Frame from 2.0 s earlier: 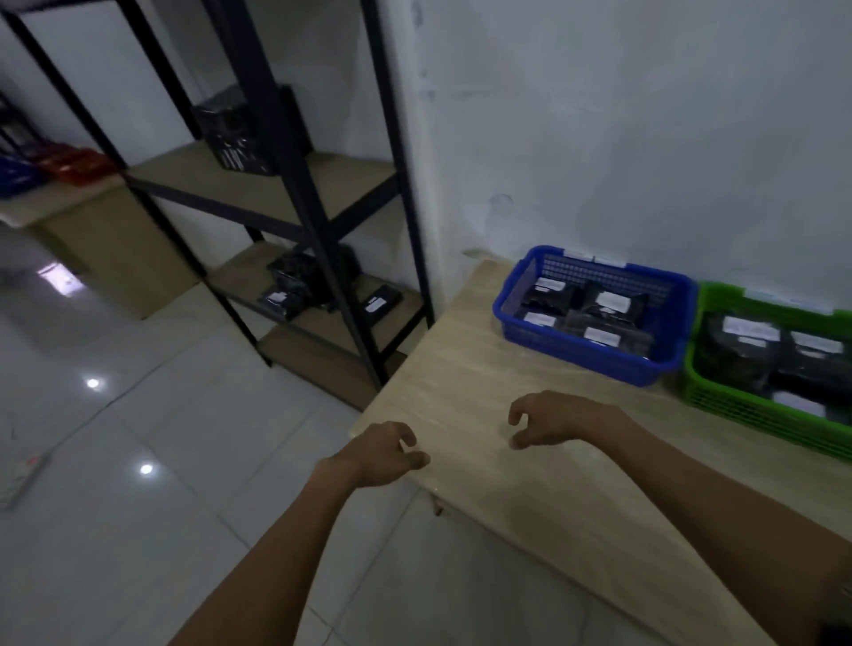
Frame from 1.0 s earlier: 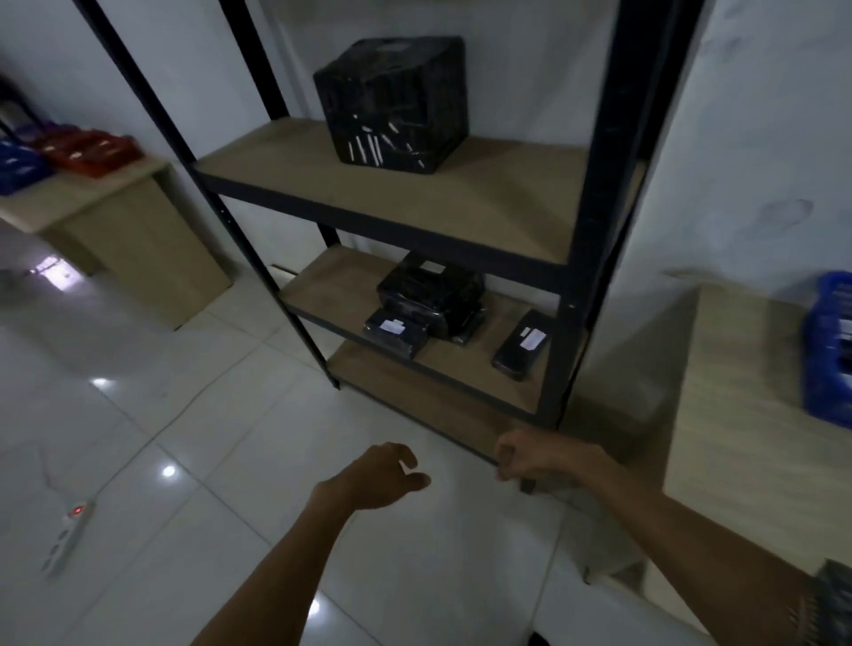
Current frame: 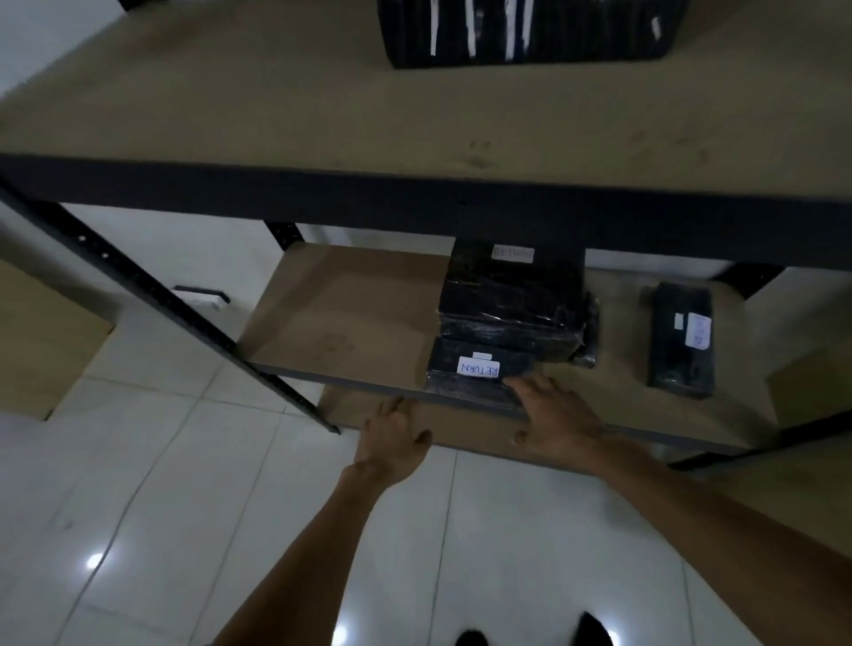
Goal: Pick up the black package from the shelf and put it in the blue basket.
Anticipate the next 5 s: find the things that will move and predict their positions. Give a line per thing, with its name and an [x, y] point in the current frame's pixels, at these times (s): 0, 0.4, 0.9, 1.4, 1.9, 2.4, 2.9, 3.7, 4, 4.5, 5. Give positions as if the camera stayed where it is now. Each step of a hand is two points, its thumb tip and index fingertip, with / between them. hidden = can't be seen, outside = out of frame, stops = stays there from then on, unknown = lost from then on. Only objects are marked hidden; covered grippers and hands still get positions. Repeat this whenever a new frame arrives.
black plastic-wrapped package with RETURN label: [478, 372] [478, 372] [472, 375] [478, 391] [476, 408] [564, 464] outside hidden hidden hidden hidden
left hand: [430, 427]/[418, 398] [422, 406]/[396, 352] [425, 431]/[399, 361] [427, 431]/[399, 361] [423, 432]/[404, 365] [574, 518]/[563, 494] outside unknown
right hand: [511, 432]/[503, 371] [480, 399]/[481, 356] [475, 407]/[486, 344] [463, 422]/[501, 365] [444, 420]/[493, 393] [540, 444]/[574, 454] outside unknown

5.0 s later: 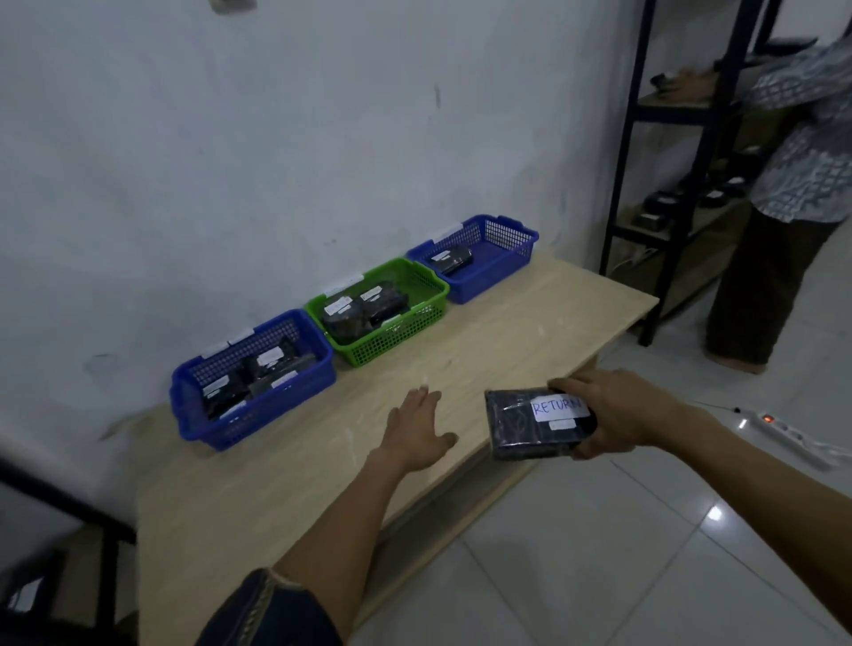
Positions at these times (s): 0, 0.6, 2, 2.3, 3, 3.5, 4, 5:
black plastic-wrapped package with RETURN label: [538, 422] [532, 313] [491, 245] [489, 249] [486, 250] [487, 242] stops
left hand: [455, 431]/[434, 385] [480, 328]/[457, 305] [487, 261]/[464, 267] [491, 264]/[469, 276] [492, 258]/[474, 284] [493, 258]/[476, 283] [469, 260]/[456, 256] [398, 492]/[364, 486]
right hand: [564, 451]/[545, 373] [554, 312]/[529, 276] [486, 244]/[495, 228] [485, 254]/[489, 237] [480, 251]/[484, 238] [488, 247]/[487, 233] [493, 242]/[492, 228] [462, 426]/[447, 405]

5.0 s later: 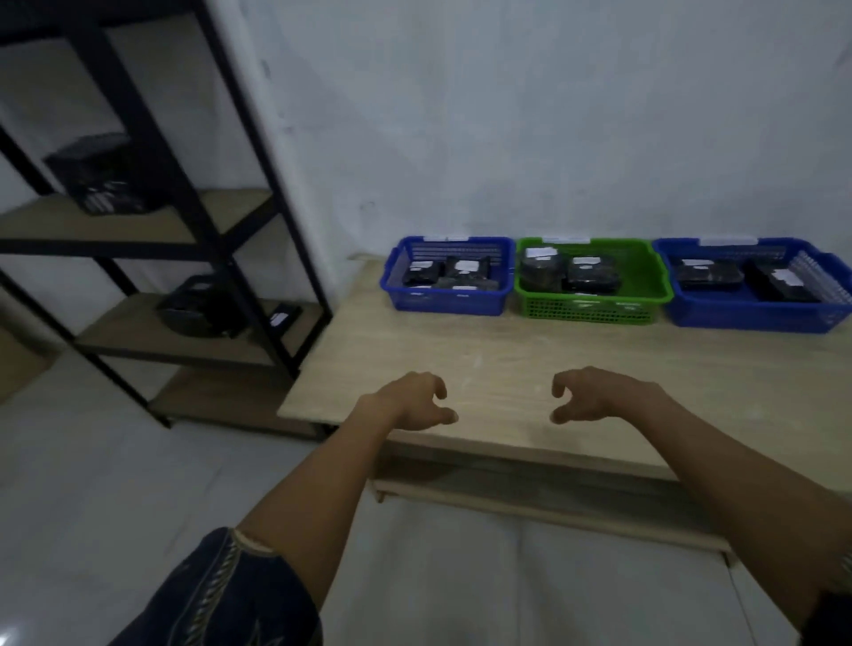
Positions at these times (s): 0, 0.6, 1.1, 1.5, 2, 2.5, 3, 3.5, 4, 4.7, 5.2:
long black box package with RETURN label: [280, 320] [280, 320] [280, 320] [280, 320] [280, 320] [280, 320] [276, 333] [270, 338] [257, 349] [195, 365] [209, 406]
left hand: [458, 415]/[443, 393] [196, 468]/[198, 454] [107, 427]/[110, 422] [94, 392]/[102, 390] [154, 369]/[162, 365] [211, 364]/[222, 347] [212, 373]/[222, 354] [210, 384]/[219, 351] [210, 385]/[217, 349] [158, 383]/[170, 380] [113, 424]/[127, 421]
right hand: [550, 415]/[555, 390] [278, 449]/[295, 428] [190, 410]/[210, 400] [160, 388]/[181, 381] [191, 368]/[212, 359] [236, 344]/[255, 326] [242, 350]/[265, 334] [237, 351]/[260, 339] [227, 366]/[250, 349] [162, 383]/[193, 360] [158, 426]/[203, 400]

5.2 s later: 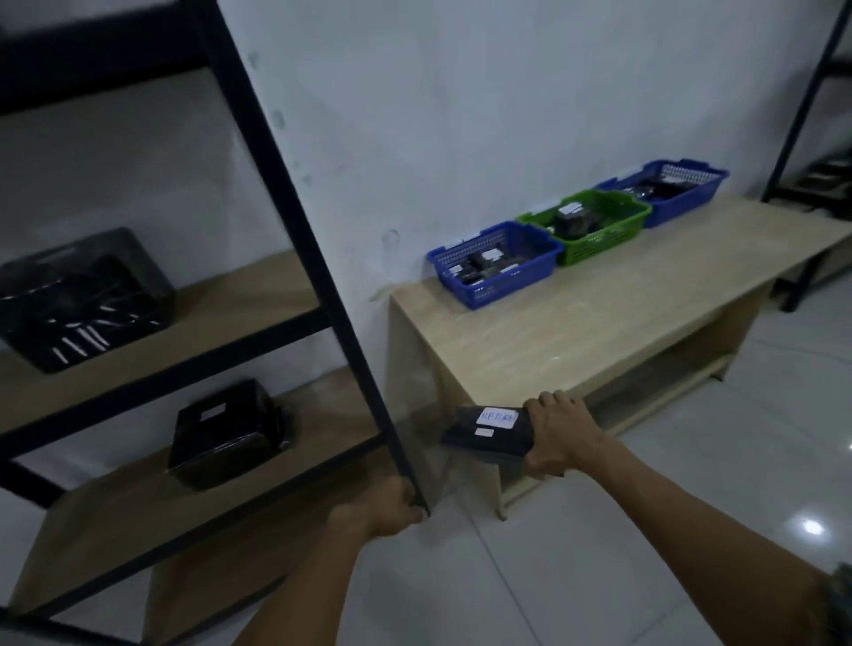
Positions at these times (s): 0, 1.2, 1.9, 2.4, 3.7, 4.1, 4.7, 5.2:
long black box package with RETURN label: [493, 432] [829, 307] [844, 216] [851, 187] [733, 155] [685, 169] [651, 199] [644, 207]
left hand: [424, 515]/[416, 513] [714, 335]/[686, 327] [753, 240]/[728, 239] [787, 212]/[759, 214] [698, 185]/[681, 191] [660, 189]/[648, 193] [635, 196]/[612, 190] [634, 194]/[613, 186]
right hand: [518, 452]/[526, 405] outside outside outside [759, 149]/[736, 150] [710, 165]/[691, 165] [678, 194]/[648, 188] [668, 205]/[644, 192]

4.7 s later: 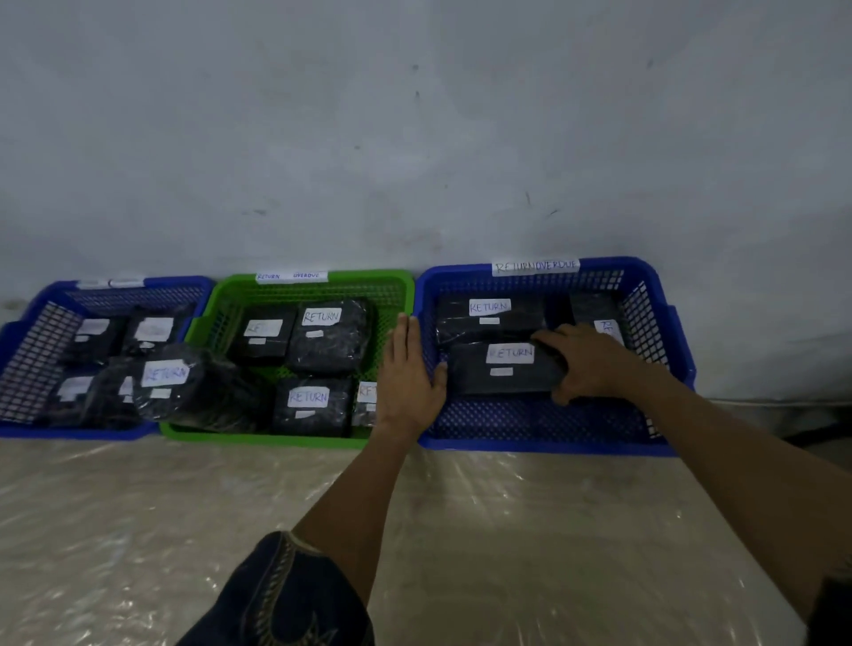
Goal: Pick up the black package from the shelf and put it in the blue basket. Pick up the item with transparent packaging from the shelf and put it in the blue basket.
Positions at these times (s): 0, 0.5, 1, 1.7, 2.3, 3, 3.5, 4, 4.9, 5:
long black box package with RETURN label: [507, 368] [492, 368] [491, 370] [489, 368] [495, 379] [495, 379] hidden hidden hidden hidden
left hand: [442, 358]/[409, 316] [439, 355]/[411, 312] [440, 361]/[409, 314] [444, 364]/[412, 316] [397, 406]/[391, 379] outside outside outside outside outside
right hand: [550, 404]/[534, 331] [530, 402]/[525, 332] [512, 401]/[511, 347] [506, 400]/[511, 342] [491, 465]/[506, 430] outside outside outside outside outside

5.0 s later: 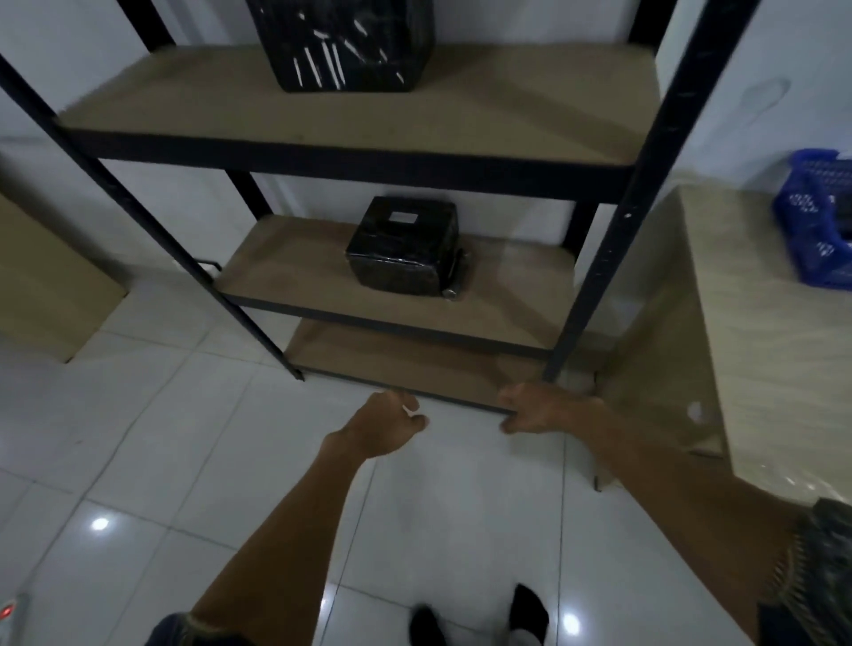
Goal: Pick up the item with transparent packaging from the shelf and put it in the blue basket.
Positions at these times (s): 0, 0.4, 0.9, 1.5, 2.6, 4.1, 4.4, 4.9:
small dark item in transparent wrap: [457, 273] [457, 273] [457, 273] [457, 291] [463, 319] outside outside outside
left hand: [428, 421]/[414, 409] [411, 353]/[409, 341] [421, 328]/[417, 317] [426, 350]/[417, 319] [425, 352]/[419, 311] outside outside outside
right hand: [497, 425]/[499, 397] [462, 370]/[466, 351] [447, 317]/[449, 285] [445, 307]/[462, 297] [459, 329]/[474, 323] outside outside outside

